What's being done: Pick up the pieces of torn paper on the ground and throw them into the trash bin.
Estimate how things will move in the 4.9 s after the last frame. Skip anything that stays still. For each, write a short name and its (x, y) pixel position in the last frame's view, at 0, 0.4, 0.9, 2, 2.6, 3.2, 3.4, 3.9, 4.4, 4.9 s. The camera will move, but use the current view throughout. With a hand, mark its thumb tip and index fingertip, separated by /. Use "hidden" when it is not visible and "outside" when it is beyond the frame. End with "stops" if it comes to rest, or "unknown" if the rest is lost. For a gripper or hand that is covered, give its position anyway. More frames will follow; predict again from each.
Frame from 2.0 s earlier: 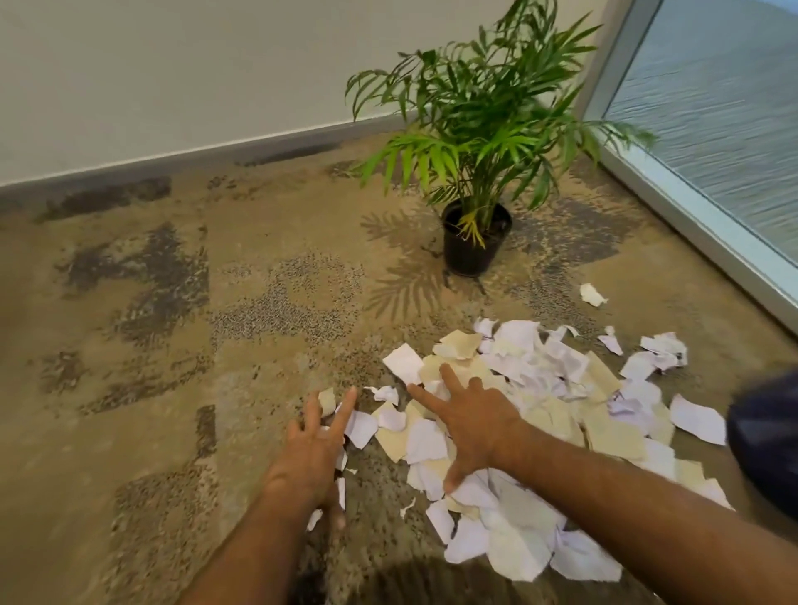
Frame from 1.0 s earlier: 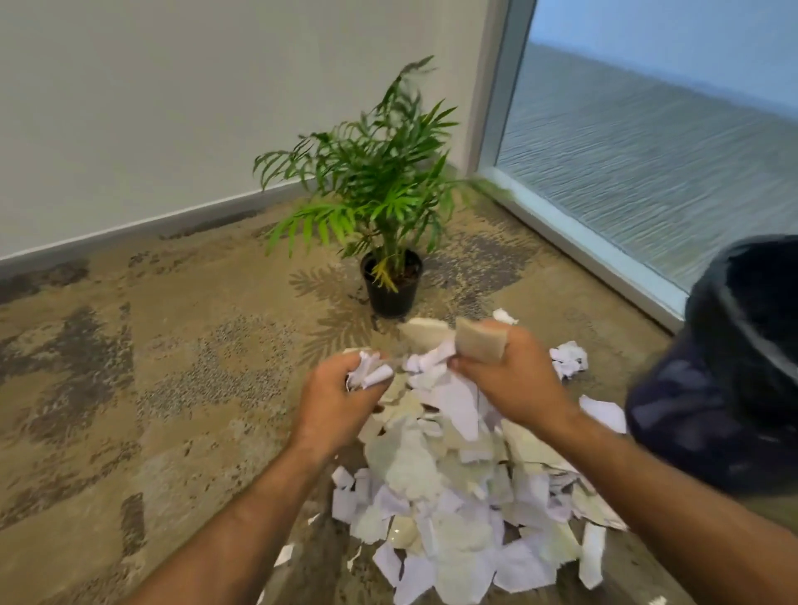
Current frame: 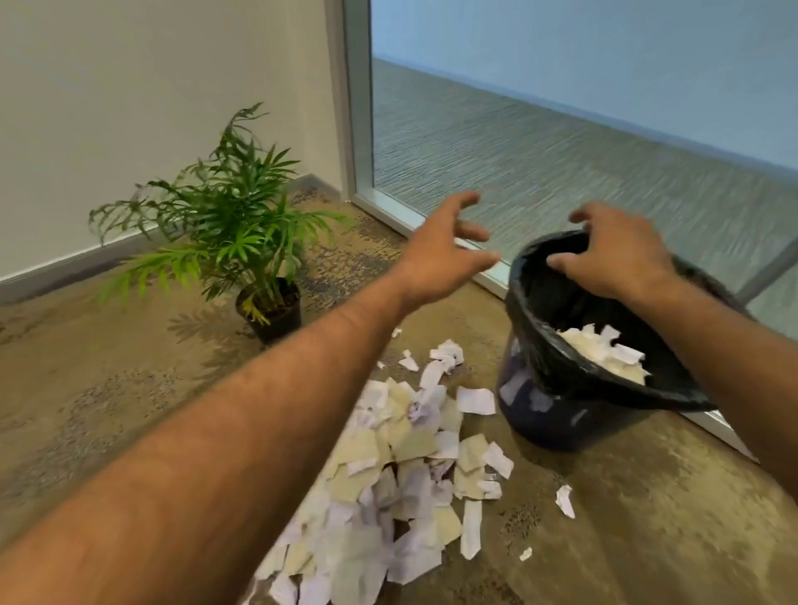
handful of torn paper: hidden hidden outside (248, 497) (255, 454) (578, 204) (604, 315) hidden hidden hidden
handful of torn paper: hidden hidden (215, 466) (275, 468) (315, 394) (638, 232) (621, 332) hidden hidden hidden
handful of torn paper: hidden hidden hidden hidden hidden hidden hidden hidden (339, 466) (346, 434)
handful of torn paper: hidden hidden hidden hidden hidden hidden hidden hidden (391, 478) (416, 417)
left hand: (498, 261)/(478, 195) (178, 486)/(160, 421) outside/(99, 565) (307, 529)/(265, 487) (271, 475)/(260, 459) (584, 244)/(566, 233) (640, 298)/(591, 244) (432, 278)/(414, 266) (371, 547)/(370, 445) (360, 444)/(362, 430)
right hand: (546, 262)/(572, 221) (296, 375)/(302, 330) (232, 537)/(186, 452) (283, 478)/(265, 480) (307, 401)/(310, 385) (635, 241)/(642, 208) (641, 305)/(634, 264) (419, 383)/(423, 348) (396, 497)/(385, 449) (415, 426)/(424, 434)

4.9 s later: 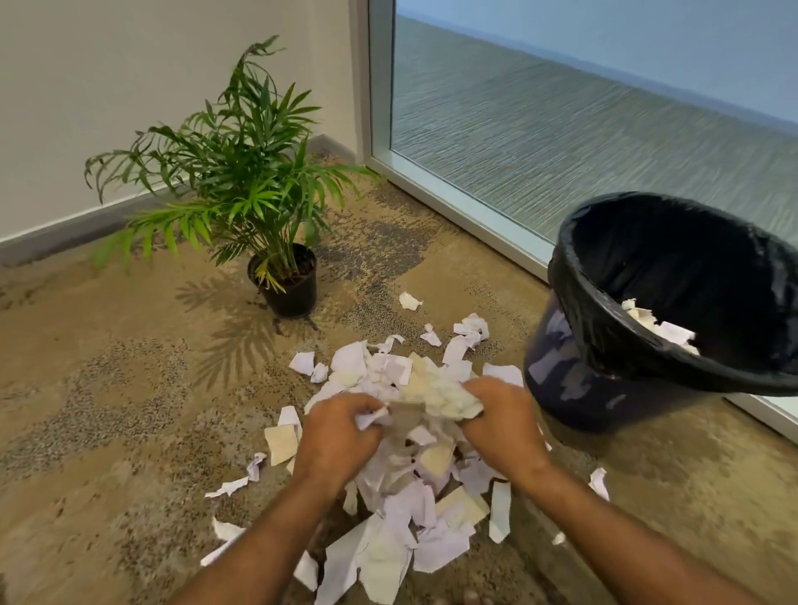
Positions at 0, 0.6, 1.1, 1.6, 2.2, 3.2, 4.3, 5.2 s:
handful of torn paper: (372, 412) (692, 195) hidden hidden hidden hidden hidden hidden
handful of torn paper: (443, 394) outside (655, 321) (655, 321) (655, 321) (655, 321) hidden hidden
handful of torn paper: hidden hidden hidden (383, 546) (396, 512) (634, 168) (644, 307) hidden
handful of torn paper: hidden hidden hidden (456, 518) (425, 507) outside (676, 324) hidden
handful of torn paper: hidden hidden hidden hidden hidden hidden (327, 580) (277, 548)
left hand: (388, 422)/(389, 408) (684, 196)/(671, 170) (754, 218)/(683, 174) (432, 518)/(449, 405) (393, 527)/(404, 473) (642, 183)/(642, 160) outside/(369, 571) (327, 563)/(289, 531)
right hand: (448, 404)/(457, 413) (795, 186)/outside (732, 286)/(756, 217) (490, 526)/(475, 419) (419, 529)/(411, 473) outside (563, 563)/(558, 552) (392, 546)/(402, 551)

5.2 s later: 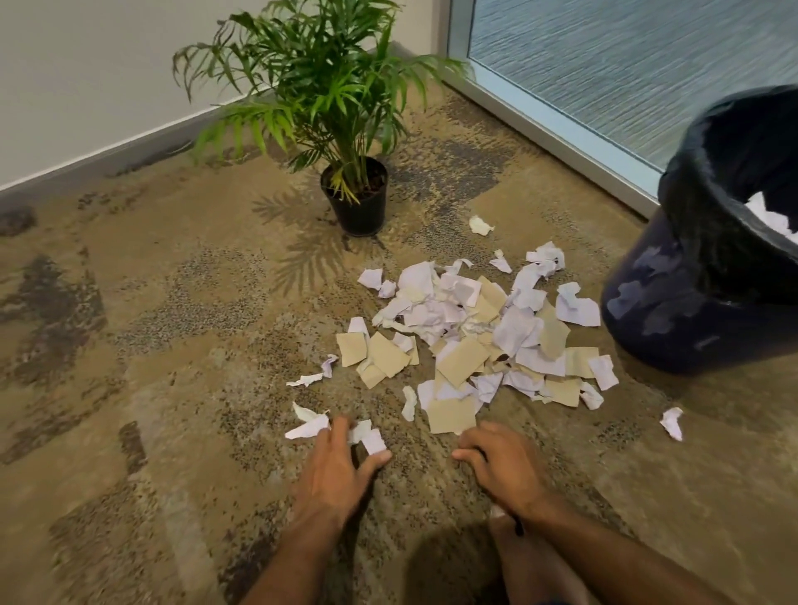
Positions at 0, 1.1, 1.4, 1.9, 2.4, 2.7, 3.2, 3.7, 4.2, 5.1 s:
handful of torn paper: (349, 433) (306, 430) (318, 419) (321, 392) (303, 394) (293, 395) (301, 438) (331, 404) (272, 415) (288, 425)
handful of torn paper: (380, 355) (380, 355) (373, 356) (355, 352) (357, 368) (395, 358) (396, 412) (349, 448) (376, 417) (435, 356)
left hand: (394, 451)/(359, 422) (328, 409)/(287, 421) (354, 409)/(277, 375) (332, 378)/(304, 372) (337, 367)/(332, 354) (279, 382)/(288, 373) (287, 402)/(285, 431) (335, 397)/(315, 390) (246, 396)/(252, 384) (274, 405)/(275, 409)
right hand: (452, 447)/(461, 453) (420, 356)/(401, 359) (350, 375)/(381, 327) (339, 356)/(351, 330) (345, 363)/(341, 347) (377, 345)/(384, 347) (342, 397)/(381, 408) (322, 447)/(329, 443) (348, 389)/(334, 394) (416, 351)/(417, 347)

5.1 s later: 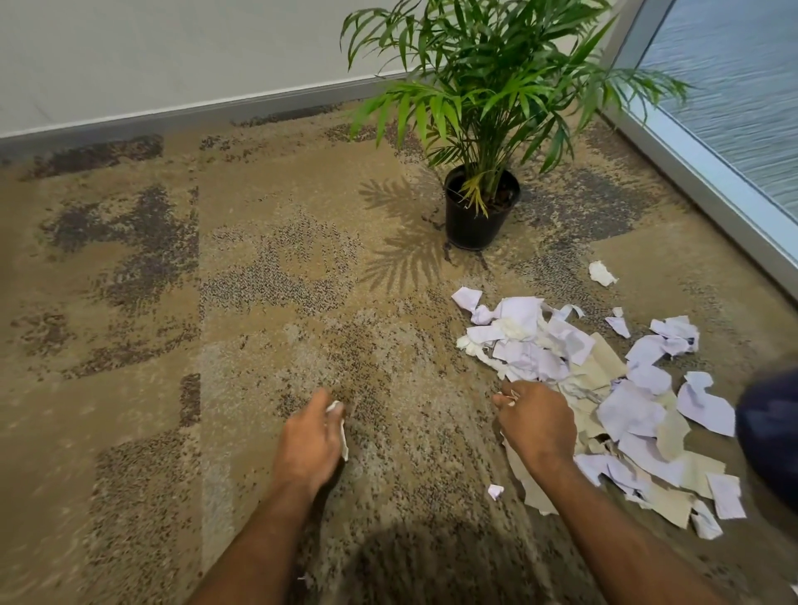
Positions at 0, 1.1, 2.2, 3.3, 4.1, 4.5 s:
handful of torn paper: (338, 424) (334, 429) outside outside hidden hidden
handful of torn paper: (511, 402) (497, 496) outside outside outside hidden
handful of torn paper: hidden hidden hidden (593, 435) (608, 396) outside
handful of torn paper: hidden hidden hidden (672, 458) (678, 430) outside
left hand: (338, 405)/(336, 409) (343, 430)/(334, 438) outside (578, 535)/(628, 405) (626, 404)/(645, 385) outside
right hand: (501, 396)/(502, 390) (506, 498)/(501, 489) outside (660, 532)/(684, 414) (725, 463)/(713, 423) outside

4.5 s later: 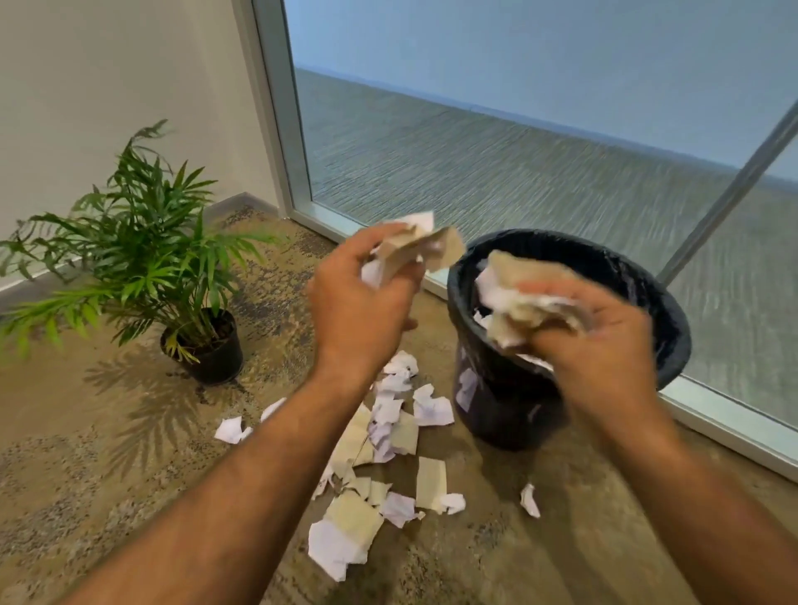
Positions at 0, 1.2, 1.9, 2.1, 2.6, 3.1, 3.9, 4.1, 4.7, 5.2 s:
handful of torn paper: (411, 247) (517, 322) (517, 322) (517, 322) hidden hidden hidden hidden hidden hidden
handful of torn paper: (524, 299) (567, 329) (567, 329) (567, 329) (567, 329) hidden hidden hidden hidden hidden
handful of torn paper: (372, 433) (353, 434) (365, 446) (365, 435) (378, 303) (576, 253) (554, 325) stops
handful of torn paper: (343, 534) (343, 534) (343, 534) (343, 534) (343, 534) (343, 534) (343, 534) (360, 532) (344, 539) (291, 520)
handful of torn paper: (421, 496) (421, 496) (421, 496) (421, 496) (421, 496) (421, 496) (421, 496) (421, 496) (399, 502) (402, 501)
left hand: (424, 257)/(416, 219) (325, 479)/(321, 389) (329, 450)/(341, 427) (322, 446)/(340, 427) (327, 326)/(330, 290) (581, 243)/(552, 219) (339, 603)/(382, 481) (346, 603)/(380, 493) (341, 535)/(343, 511) (305, 512)/(292, 502)
right hand: (510, 328)/(517, 293) (383, 461)/(368, 388) (381, 449)/(368, 422) (390, 430)/(385, 418) (419, 326)/(416, 310) (593, 289)/(607, 259) (492, 490)/(532, 467) (433, 520)/(487, 459) (403, 521)/(397, 513) (409, 477)/(426, 482)

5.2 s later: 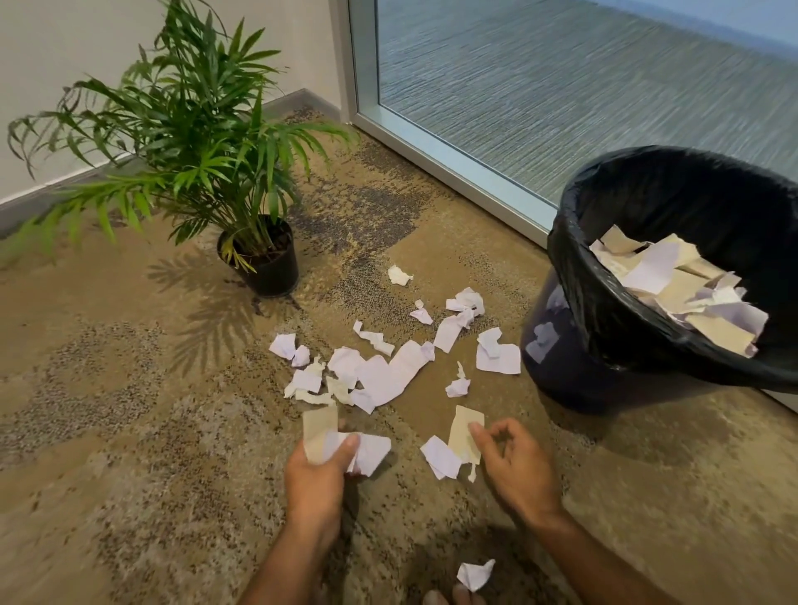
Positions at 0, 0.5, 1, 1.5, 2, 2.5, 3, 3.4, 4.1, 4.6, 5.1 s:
handful of torn paper: (342, 444) (326, 500) (371, 488) (497, 562) (451, 496) (347, 362) (362, 361) (372, 366) (464, 188) (670, 191) (684, 228)
handful of torn paper: (456, 445) (458, 436) (515, 426) (471, 415) (484, 399) (465, 364) (424, 342) (406, 351) (536, 130) (737, 214) (734, 235)
left hand: (357, 441)/(345, 428) (343, 511)/(348, 479) (400, 477)/(387, 498) (501, 584)/(477, 529) (448, 505)/(451, 498) (382, 358)/(343, 373) (396, 376)/(346, 357) (356, 373)/(361, 354) (474, 192)/(472, 203) (657, 186)/(629, 200) (743, 153)/(712, 158)
right hand: (471, 426)/(485, 432) (455, 449)/(463, 446) (505, 418)/(506, 448) (448, 420)/(476, 429) (481, 407)/(493, 419) (428, 368)/(466, 364) (401, 361)/(428, 325) (413, 360)/(412, 346) (539, 147)/(538, 164) (722, 246)/(757, 250) (764, 154)/(771, 121)

